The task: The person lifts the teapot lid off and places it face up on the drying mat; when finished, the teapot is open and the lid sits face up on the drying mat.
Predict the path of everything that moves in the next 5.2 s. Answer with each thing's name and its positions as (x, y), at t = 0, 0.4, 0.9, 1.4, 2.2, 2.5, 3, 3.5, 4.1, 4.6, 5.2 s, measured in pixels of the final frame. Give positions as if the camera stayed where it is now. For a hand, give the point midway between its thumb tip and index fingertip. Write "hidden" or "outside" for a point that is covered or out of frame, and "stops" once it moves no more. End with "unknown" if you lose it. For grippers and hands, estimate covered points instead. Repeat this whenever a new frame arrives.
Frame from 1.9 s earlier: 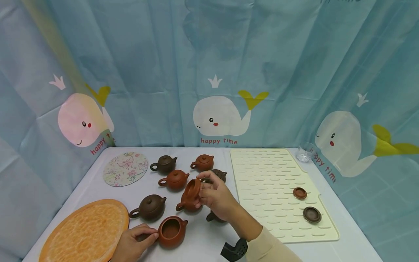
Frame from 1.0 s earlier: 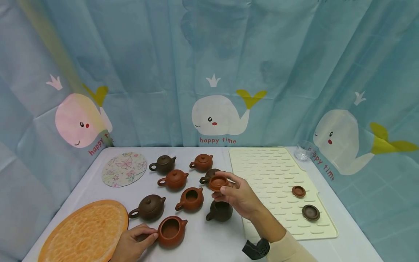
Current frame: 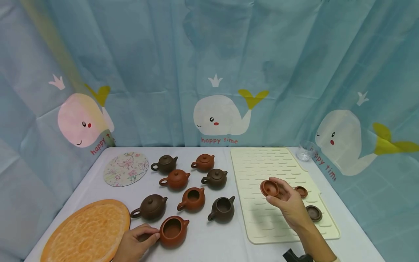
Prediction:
red clay teapot lid: (270, 188) (278, 197) (280, 206) (278, 208) (280, 212) stops
left hand: (155, 236) (155, 236) (155, 236) (155, 236) (155, 235) (155, 235) (153, 235) (142, 226) (122, 209) (126, 208) (129, 211)
right hand: (266, 189) (274, 196) (275, 206) (272, 209) (274, 212) (274, 213) (275, 208) (270, 190) (240, 177) (211, 172) (171, 184)

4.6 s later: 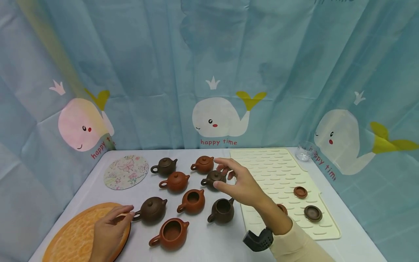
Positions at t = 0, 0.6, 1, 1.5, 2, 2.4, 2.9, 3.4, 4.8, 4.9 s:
dark brown teapot lid: (152, 205) (152, 205) (152, 205) (152, 205) (148, 204) (148, 202) (152, 189) (170, 178) (230, 172) (233, 172)
right hand: (209, 174) (170, 185) (146, 196) (139, 203) (143, 207) (142, 201) (149, 186) (170, 173) (223, 173) (227, 172)

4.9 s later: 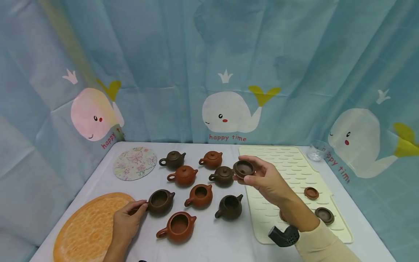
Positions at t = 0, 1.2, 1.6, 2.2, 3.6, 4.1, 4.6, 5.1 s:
dark brown teapot lid: (244, 170) (276, 178) (278, 184) (282, 190) stops
left hand: (140, 204) (140, 204) (140, 204) (140, 204) (138, 201) (138, 190) (144, 180) (159, 169)
right hand: (237, 170) (271, 179) (273, 185) (276, 191) (281, 176) (277, 168) (271, 159) (259, 154)

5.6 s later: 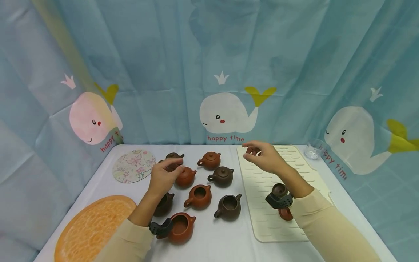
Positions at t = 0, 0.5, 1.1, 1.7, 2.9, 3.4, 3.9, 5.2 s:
small dark brown teapot lid: (223, 172) (223, 172) (223, 172) (223, 172) (221, 171) (221, 169) (226, 163) (237, 156)
left hand: (178, 164) (193, 164) (202, 168) (208, 170) (208, 175) stops
right hand: (240, 152) (228, 156) (223, 161) (219, 167) (218, 172) (220, 166) (224, 158) (230, 158)

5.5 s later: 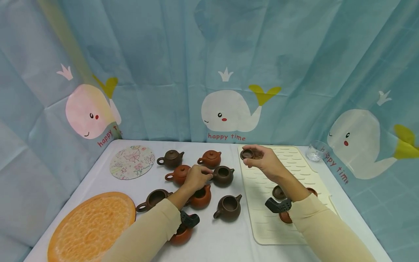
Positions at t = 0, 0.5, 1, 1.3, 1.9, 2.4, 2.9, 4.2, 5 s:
small dark brown teapot lid: (247, 154) (264, 151) (285, 150) (293, 155) (300, 166) (299, 174) (298, 177) stops
left hand: (208, 175) (209, 175) (209, 175) (208, 175) (208, 175) (209, 175) (209, 175) (208, 174) (201, 164)
right hand: (240, 155) (257, 153) (279, 152) (287, 156) (294, 167) (294, 176) (293, 179) (300, 170) (288, 154)

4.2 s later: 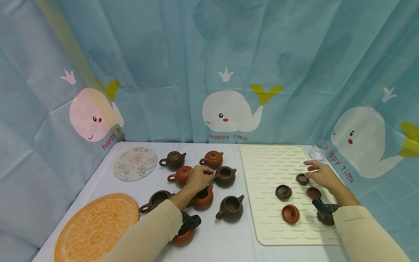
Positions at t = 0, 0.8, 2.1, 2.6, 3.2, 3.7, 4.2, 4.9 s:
left hand: (210, 175) (203, 165) (171, 160) (168, 163) (168, 166) (168, 169) (169, 173) (169, 175)
right hand: (303, 169) (290, 153) (233, 144) (211, 149) (195, 156) (191, 159) (185, 163) (177, 170)

